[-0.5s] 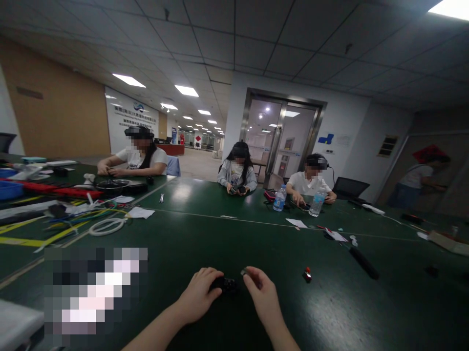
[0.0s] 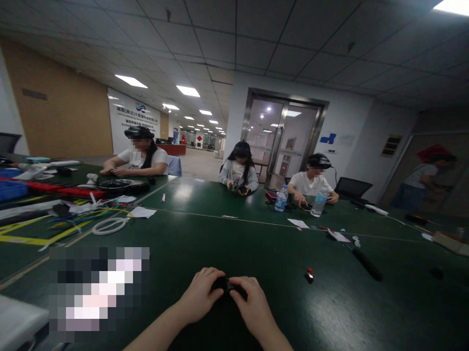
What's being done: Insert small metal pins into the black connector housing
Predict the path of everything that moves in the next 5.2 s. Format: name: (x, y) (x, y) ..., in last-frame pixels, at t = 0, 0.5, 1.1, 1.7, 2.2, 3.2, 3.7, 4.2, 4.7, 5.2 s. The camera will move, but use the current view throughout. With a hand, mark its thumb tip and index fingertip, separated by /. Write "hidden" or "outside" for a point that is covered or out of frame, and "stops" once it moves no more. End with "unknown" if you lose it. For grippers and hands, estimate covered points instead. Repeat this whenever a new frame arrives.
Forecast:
small metal pin piece: (229, 286) (230, 287) (230, 284) (230, 285) (230, 285) (240, 276) (256, 265) (269, 261) (275, 260) (275, 261)
right hand: (235, 292)/(229, 281) (235, 299)/(228, 283) (240, 300)/(232, 280) (240, 298)/(232, 284) (233, 297)/(229, 280) (243, 281)/(241, 269) (260, 269)/(257, 260) (271, 265)/(270, 257) (278, 264)/(274, 260) (280, 264)/(274, 261)

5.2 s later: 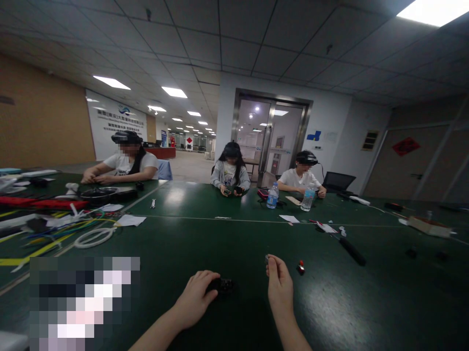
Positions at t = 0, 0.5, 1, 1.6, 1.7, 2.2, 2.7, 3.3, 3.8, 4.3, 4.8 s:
small metal pin piece: (267, 257) (266, 259) (258, 259) (225, 286) (225, 287) (225, 289) hidden hidden hidden hidden hidden
right hand: (272, 260)/(267, 257) (269, 260)/(270, 254) (260, 263)/(260, 258) (229, 292)/(223, 285) (229, 293)/(223, 287) (228, 294)/(223, 288) (227, 296)/(224, 286) stops

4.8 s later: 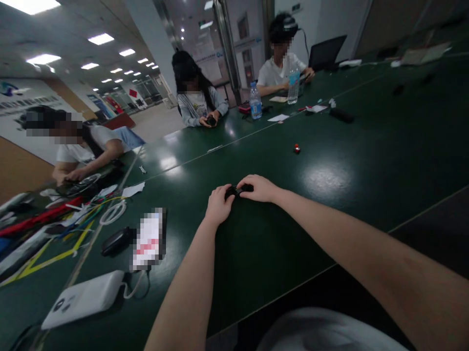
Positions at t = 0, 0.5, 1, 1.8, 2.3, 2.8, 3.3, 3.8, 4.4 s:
small metal pin piece: hidden (238, 190) (238, 189) (239, 181) (249, 167) (257, 160) stops
right hand: (241, 195)/(237, 189) (242, 193)/(237, 189) (245, 193)/(237, 189) (242, 183)/(238, 179) (250, 167)/(249, 164) (257, 159)/(259, 158) stops

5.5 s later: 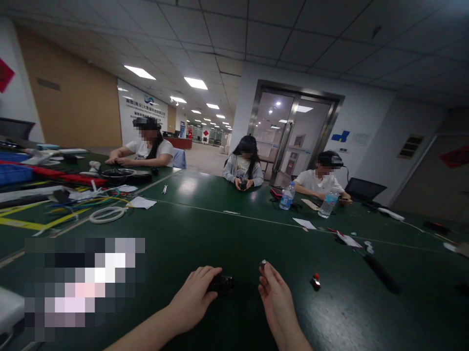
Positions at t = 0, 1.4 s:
small metal pin piece: (262, 264) (227, 286)
right hand: (265, 265)/(264, 264) (231, 298)/(224, 290)

